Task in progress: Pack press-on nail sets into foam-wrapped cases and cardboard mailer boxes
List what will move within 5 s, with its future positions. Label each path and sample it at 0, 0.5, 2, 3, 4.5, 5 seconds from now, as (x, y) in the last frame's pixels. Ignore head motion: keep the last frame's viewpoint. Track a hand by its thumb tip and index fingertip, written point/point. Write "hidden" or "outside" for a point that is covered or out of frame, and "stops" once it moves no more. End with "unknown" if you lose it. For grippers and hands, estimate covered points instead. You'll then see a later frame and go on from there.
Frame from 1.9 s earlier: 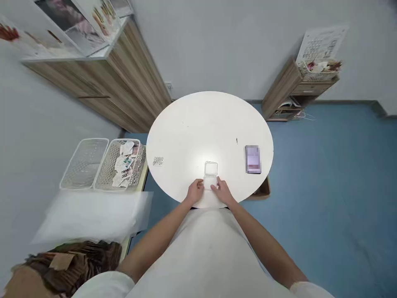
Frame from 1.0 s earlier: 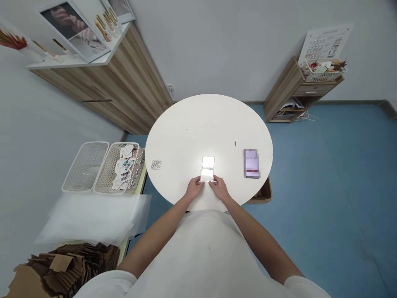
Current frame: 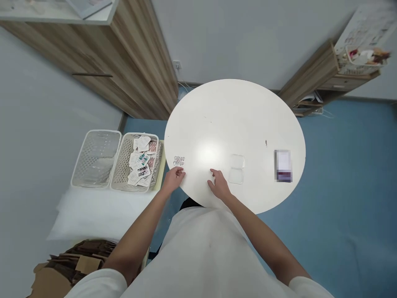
clear hinged plastic case: (237, 169) (237, 169) (237, 169) (238, 168) (225, 199) (227, 205)
press-on nail set card: (179, 161) (180, 160) (237, 179) (237, 175) (223, 207) (225, 210)
left hand: (185, 173)/(184, 170) (178, 166)/(176, 153) (231, 186)/(232, 173) (229, 182)/(232, 168) (216, 199)/(216, 188) (218, 198)/(220, 190)
right hand: (211, 181)/(210, 170) (185, 166)/(187, 154) (240, 187)/(241, 173) (240, 183)/(240, 170) (236, 194)/(231, 183) (244, 202)/(235, 189)

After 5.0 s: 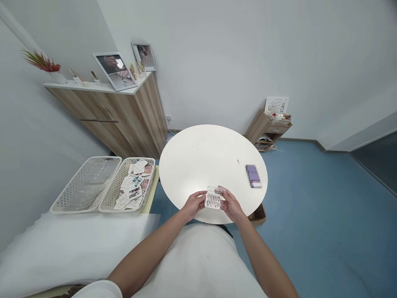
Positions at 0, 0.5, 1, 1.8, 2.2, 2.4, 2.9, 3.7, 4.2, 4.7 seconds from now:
clear hinged plastic case: (213, 198) (216, 198) (222, 192) (215, 189) (191, 186) (177, 180) (170, 175) stops
press-on nail set card: (213, 201) (216, 199) (222, 192) (215, 190) (192, 186) (177, 181) (170, 175) stops
left hand: (207, 195)/(207, 193) (209, 193)/(210, 193) (221, 197)/(220, 194) (211, 197)/(206, 191) (189, 192)/(186, 187) (174, 186)/(171, 182) (169, 180)/(165, 175) (168, 220)/(162, 216) (150, 264)/(147, 255) outside
right hand: (225, 191)/(218, 188) (226, 200)/(222, 195) (230, 195)/(228, 191) (221, 192)/(221, 189) (197, 189)/(198, 185) (181, 186)/(184, 179) (171, 184)/(178, 172) (186, 212)/(188, 197) (168, 239)/(164, 231) outside/(123, 292)

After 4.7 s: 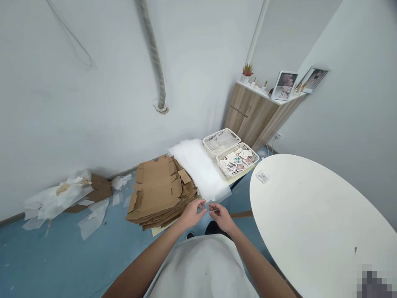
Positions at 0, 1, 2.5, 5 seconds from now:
white foam wrap sheet: (200, 170) (194, 160) (197, 162) (232, 179)
left hand: (207, 209)/(208, 202) (208, 170)/(207, 172) (198, 172)/(200, 176) unknown
right hand: (210, 211)/(209, 205) (205, 186)/(202, 175) (205, 171)/(205, 165) (247, 183)/(237, 177)

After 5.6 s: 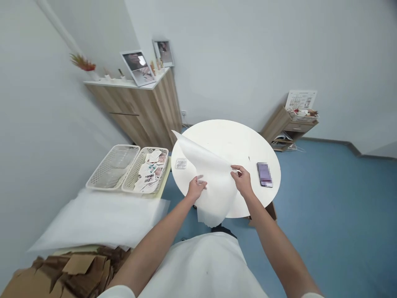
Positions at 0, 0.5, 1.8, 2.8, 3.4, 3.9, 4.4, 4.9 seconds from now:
clear hinged plastic case: (181, 164) (181, 164) (181, 164) (181, 164) (182, 164) (207, 173) (224, 185) (223, 186)
press-on nail set card: (181, 164) (181, 164) (181, 164) (181, 164) (182, 165) (207, 174) (223, 186) hidden
white foam wrap sheet: (211, 178) (221, 182) (221, 170) stops
left hand: (206, 182)/(203, 176) (212, 185)/(209, 178) (212, 181)/(209, 172) (205, 186)/(203, 177) (179, 172)/(178, 166) (200, 184)/(203, 175) (216, 197)/(218, 188) (217, 198)/(217, 188)
right hand: (233, 173)/(231, 167) (234, 175)/(233, 173) (228, 198)/(228, 184) (215, 185)/(216, 174) (184, 174)/(186, 165) (211, 189)/(211, 175) (229, 203)/(227, 188) (229, 203)/(225, 188)

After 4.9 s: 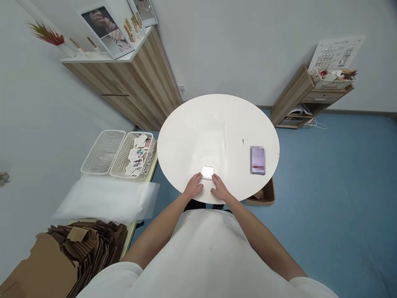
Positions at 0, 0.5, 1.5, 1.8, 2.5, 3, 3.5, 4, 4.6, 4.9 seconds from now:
white foam wrap sheet: (208, 157) (208, 160) (207, 160) (209, 159) (208, 160) (206, 171) (207, 165) (208, 161) (209, 163) (208, 167)
left hand: (200, 185)/(203, 175) (198, 194)/(201, 184) (192, 175)/(193, 174) (194, 174)/(194, 171) (200, 184)/(205, 175) (198, 193)/(202, 187) (197, 178)/(199, 176) (195, 171)/(192, 175) (201, 185)/(207, 175) (200, 185)/(206, 176)
right hand: (212, 190)/(212, 175) (212, 196)/(210, 188) (221, 180)/(221, 186) (220, 182)/(220, 184) (208, 187)/(209, 180) (205, 195)/(206, 190) (210, 179)/(210, 176) (218, 177)/(216, 174) (216, 181)/(210, 178) (207, 189)/(208, 178)

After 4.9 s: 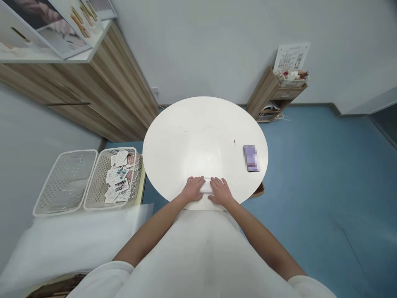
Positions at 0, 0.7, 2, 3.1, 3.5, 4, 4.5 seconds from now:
white foam wrap sheet: (206, 174) (201, 181) (200, 176) (198, 179) (199, 178) (204, 178) (201, 184)
left hand: (202, 195)/(206, 183) (197, 195)/(198, 191) (198, 194)/(199, 180) (192, 188)/(192, 189) (188, 183)/(182, 188) (194, 188)/(190, 175) (201, 203)/(205, 187)
right hand: (210, 196)/(209, 184) (208, 194)/(209, 192) (208, 194)/(205, 182) (208, 185)/(208, 185) (212, 180)/(210, 180) (219, 180)/(222, 173) (212, 187)/(215, 185)

